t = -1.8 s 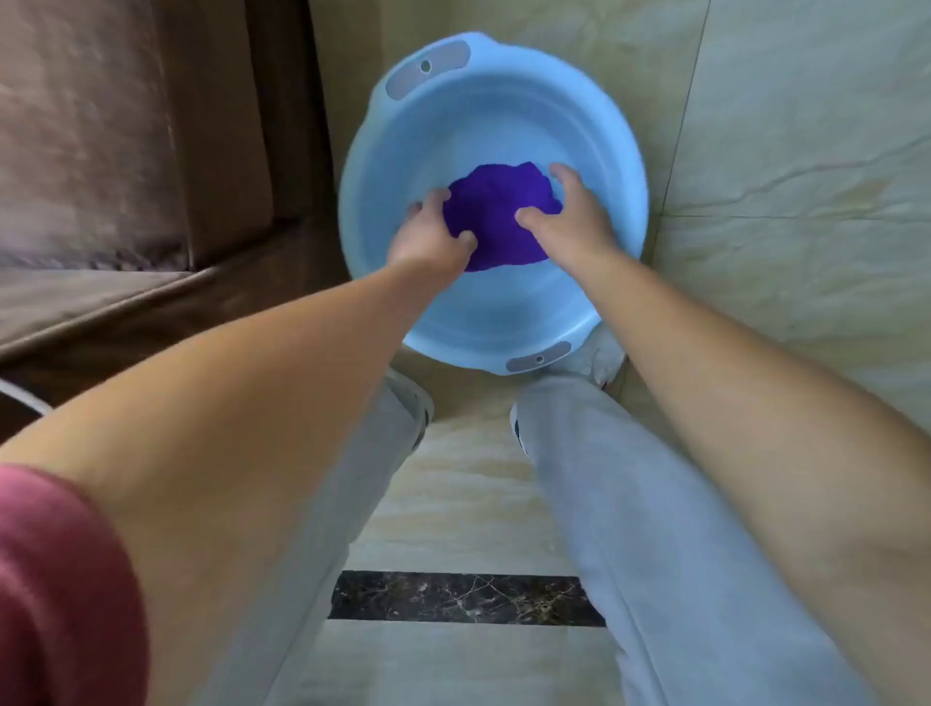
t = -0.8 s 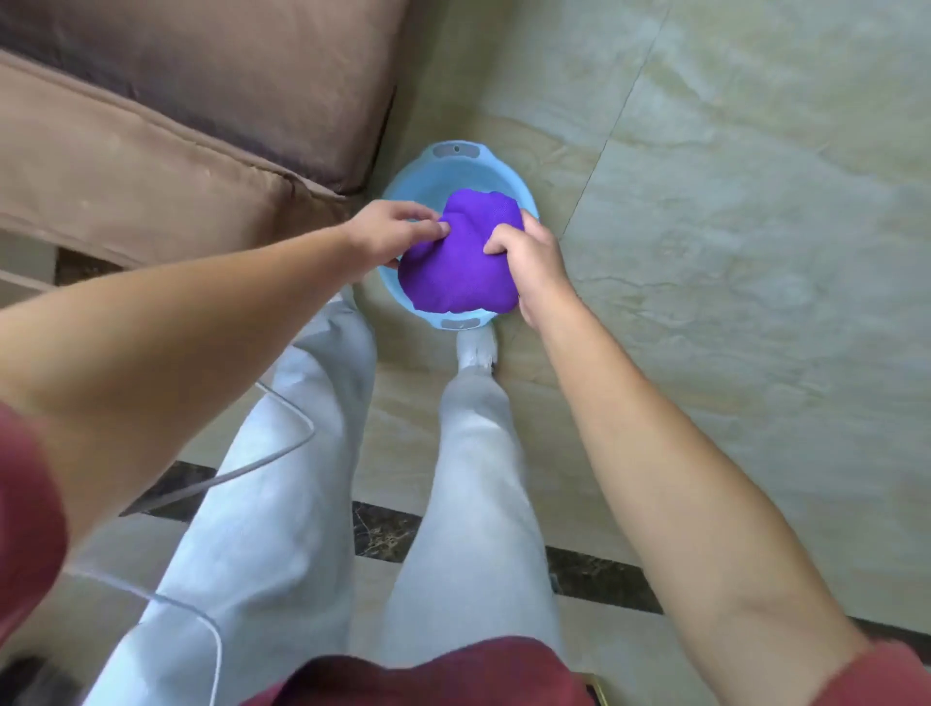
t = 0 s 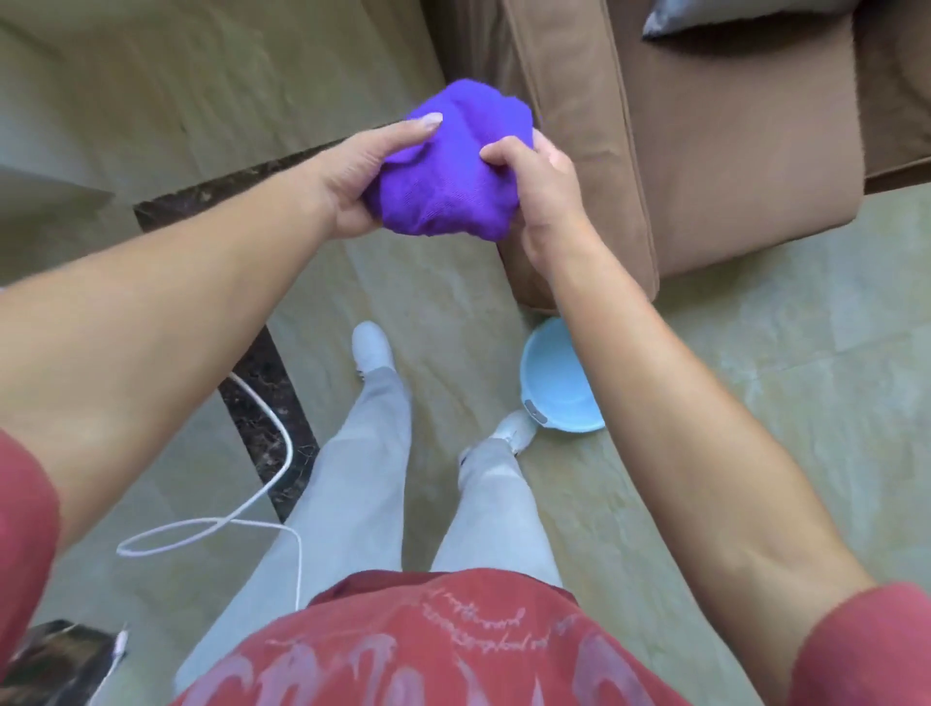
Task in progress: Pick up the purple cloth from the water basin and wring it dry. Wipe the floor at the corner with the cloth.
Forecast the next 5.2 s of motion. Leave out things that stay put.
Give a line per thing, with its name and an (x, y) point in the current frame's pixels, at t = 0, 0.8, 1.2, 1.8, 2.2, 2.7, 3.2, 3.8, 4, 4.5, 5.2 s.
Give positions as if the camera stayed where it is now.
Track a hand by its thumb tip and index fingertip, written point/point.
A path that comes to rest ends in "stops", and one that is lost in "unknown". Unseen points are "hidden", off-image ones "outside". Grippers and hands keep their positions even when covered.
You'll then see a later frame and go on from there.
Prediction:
purple cloth: (452, 162) outside outside outside outside outside (185, 33) (76, 66) (87, 97) (85, 90) (123, 186)
left hand: (439, 128)/(460, 143) outside outside (264, 66)/(242, 42) (259, 95)/(228, 72) (223, 122)/(183, 100) (210, 157)/(169, 135) (198, 180)/(144, 169) (193, 194)/(147, 171) (169, 212)/(125, 208) (118, 278)/(74, 263)
right hand: (480, 161)/(481, 153) outside outside (340, 14)/outside (317, 4)/outside (296, 20)/outside (187, 60)/(175, 42) (85, 96)/(64, 74) (104, 125)/(80, 108) (115, 124)/(82, 111) (138, 201)/(112, 193)

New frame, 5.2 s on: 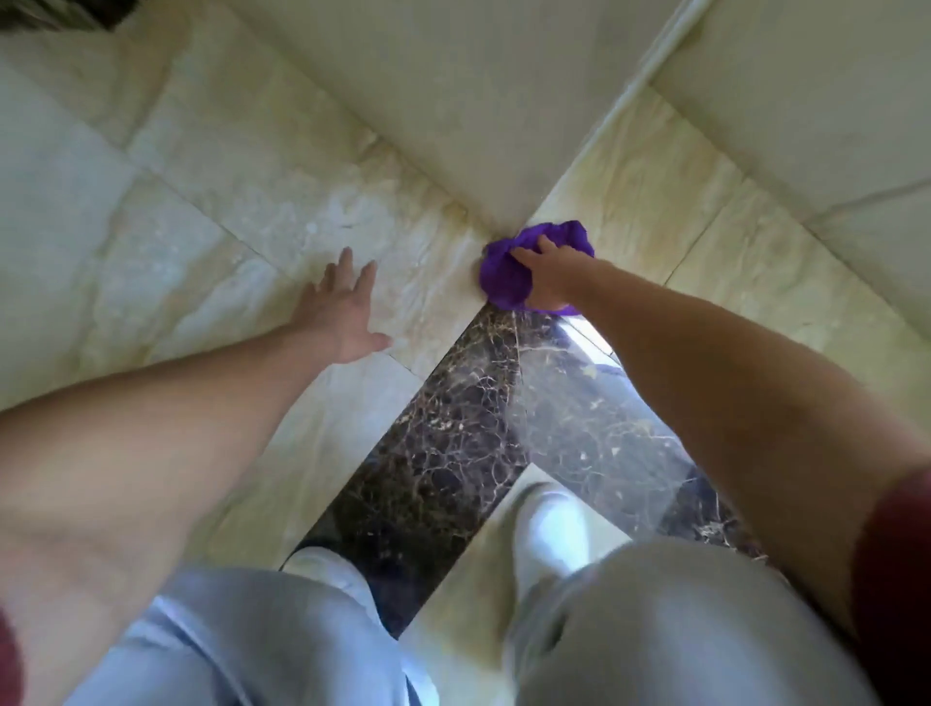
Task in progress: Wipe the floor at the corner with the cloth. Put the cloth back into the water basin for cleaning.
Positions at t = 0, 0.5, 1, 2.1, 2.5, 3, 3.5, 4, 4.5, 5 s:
purple cloth: (535, 266) (492, 275) (439, 241) (171, 8) (130, 66) outside (157, 9) (400, 200) (453, 306) hidden
left hand: (390, 339)/(368, 259) (334, 310)/(328, 240) (287, 241)/(262, 176) (109, 233)/(32, 163) (109, 235)/(28, 163) (108, 244)/(33, 162) (118, 247)/(38, 167) (195, 252)/(161, 207) (159, 223)/(212, 255) unknown
right hand: (530, 299)/(510, 250) (474, 297)/(480, 248) (418, 267)/(425, 227) (150, 39)/outside (109, 95)/(97, 49) outside (175, 51)/(158, 9) (412, 245)/(404, 219) (480, 298)/(443, 235) unknown

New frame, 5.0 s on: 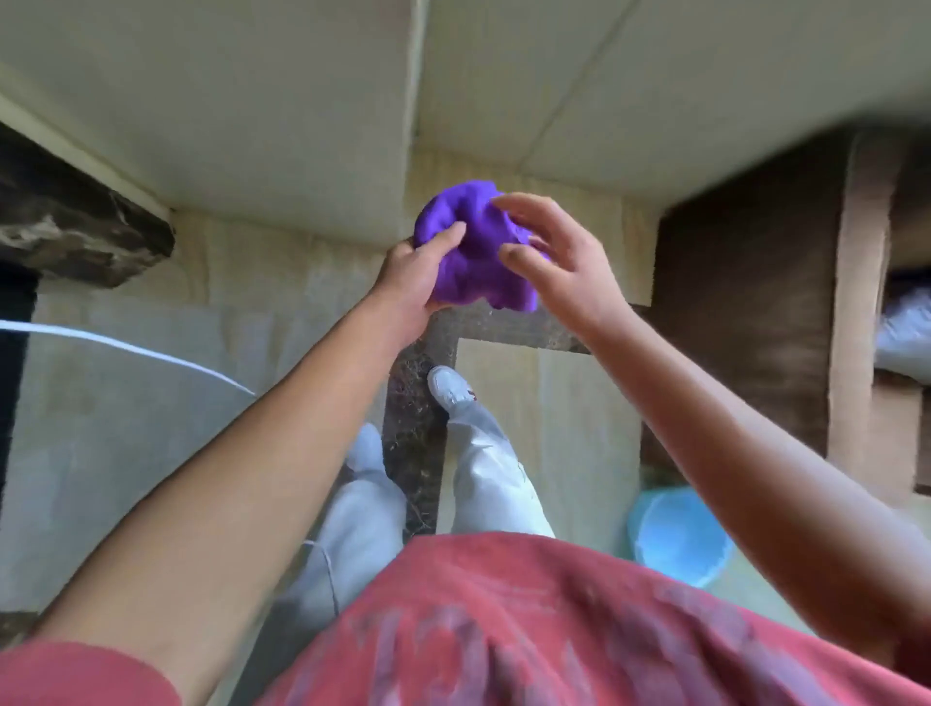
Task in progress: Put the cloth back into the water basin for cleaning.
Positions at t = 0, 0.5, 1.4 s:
purple cloth: (476, 247) (756, 526) (861, 670)
left hand: (466, 232)/(470, 237) (771, 498)/(769, 499) (888, 659)/(875, 644)
right hand: (506, 258)/(499, 214) (807, 541)/(739, 519) (863, 687)/(845, 670)

